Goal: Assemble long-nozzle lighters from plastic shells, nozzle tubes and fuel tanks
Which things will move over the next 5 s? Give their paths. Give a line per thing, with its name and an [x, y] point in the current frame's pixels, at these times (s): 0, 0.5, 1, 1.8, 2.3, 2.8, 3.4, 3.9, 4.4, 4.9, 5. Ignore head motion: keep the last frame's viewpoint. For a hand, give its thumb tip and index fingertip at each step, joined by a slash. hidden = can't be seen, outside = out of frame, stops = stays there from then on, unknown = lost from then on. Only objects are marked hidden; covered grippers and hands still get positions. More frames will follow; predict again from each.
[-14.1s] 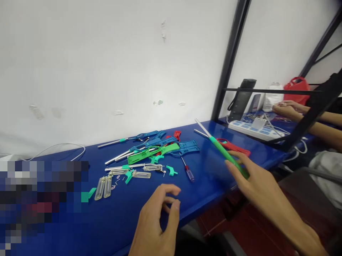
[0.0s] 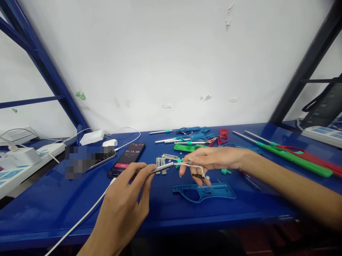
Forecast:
metal nozzle tube with teal collar and wires: [177, 163] [145, 184] [155, 188] [160, 186] [159, 187] [157, 188] [156, 185] [154, 187] [154, 189] [151, 194] [151, 196]
left hand: [150, 174]/[156, 167] [150, 182]/[157, 180] [164, 188]/[169, 188] [165, 188]/[172, 187] [162, 186]/[173, 185] [168, 190]/[172, 192] [173, 188]/[178, 180] [189, 182]/[195, 186] [184, 183]/[192, 187] [186, 184]/[193, 180] [178, 183]/[186, 179]
right hand: [188, 161]/[182, 176] [189, 180]/[188, 175] [205, 184]/[203, 183] [210, 188]/[205, 183] [207, 191]/[204, 183] [208, 190]/[203, 179] [206, 189]/[202, 181] [209, 185]/[206, 187] [208, 189]/[207, 190] stops

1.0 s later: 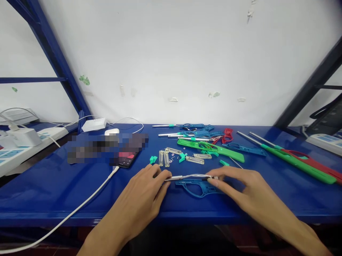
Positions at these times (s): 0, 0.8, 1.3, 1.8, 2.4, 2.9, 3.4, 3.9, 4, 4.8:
metal nozzle tube with teal collar and wires: [158, 179] [163, 178] [162, 179] [159, 179] [159, 177] [156, 178] [156, 180] [153, 185] [154, 187] [154, 184]
left hand: [167, 180]/[171, 181] [167, 180]/[175, 179] [165, 178]/[175, 178] [171, 183]/[174, 185] [176, 180]/[181, 173] [192, 176]/[198, 181] [187, 177]/[195, 181] [190, 177]/[197, 175] [182, 176]/[190, 173] [166, 184]/[178, 187]
right hand: [209, 180]/[206, 179] [213, 184]/[208, 179] [211, 186]/[207, 179] [211, 185]/[206, 175] [210, 184]/[205, 176] [213, 181]/[209, 182] [211, 184]/[209, 185] stops

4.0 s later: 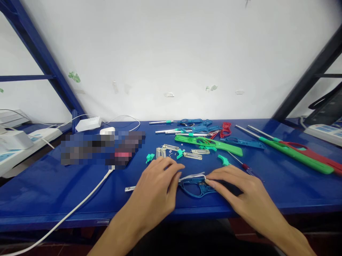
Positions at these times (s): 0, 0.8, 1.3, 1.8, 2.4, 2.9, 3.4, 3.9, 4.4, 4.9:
left hand: [179, 173]/[187, 170] [163, 181]/[176, 184] [160, 184]/[177, 184] [154, 186]/[177, 185] [152, 185]/[174, 185] [154, 185]/[175, 184] [154, 185]/[176, 183] [154, 186]/[176, 184] [154, 185]/[176, 182] [169, 180]/[179, 176]
right hand: [209, 182]/[205, 182] [210, 182]/[205, 181] [210, 182]/[206, 182] [209, 181]/[205, 181] [204, 176]/[203, 179] [203, 171]/[210, 185] [209, 193]/[213, 188] [213, 189]/[211, 190] [215, 187]/[210, 186] [213, 185]/[209, 186]

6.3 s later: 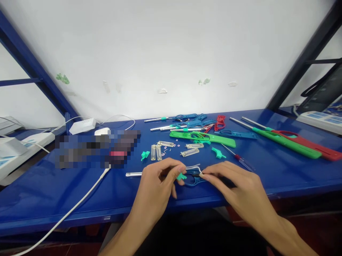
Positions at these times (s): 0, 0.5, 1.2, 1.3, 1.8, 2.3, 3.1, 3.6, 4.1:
teal plastic trigger: [181, 177] [189, 172] [195, 175] [195, 175] [197, 176] [198, 178] [198, 180] [196, 177] [195, 176]
left hand: [185, 163]/[187, 169] [188, 171]/[192, 167] [186, 171]/[193, 169] [185, 172]/[193, 170] [186, 174]/[193, 175] [190, 175]/[195, 177] [189, 176]/[197, 177] [180, 174]/[194, 172] [180, 174]/[191, 174]
right hand: [206, 175]/[203, 176] [207, 174]/[205, 174] [208, 171]/[209, 172] [208, 171]/[209, 172] [209, 172]/[210, 175] [208, 173]/[210, 176] [208, 177]/[209, 178] stops

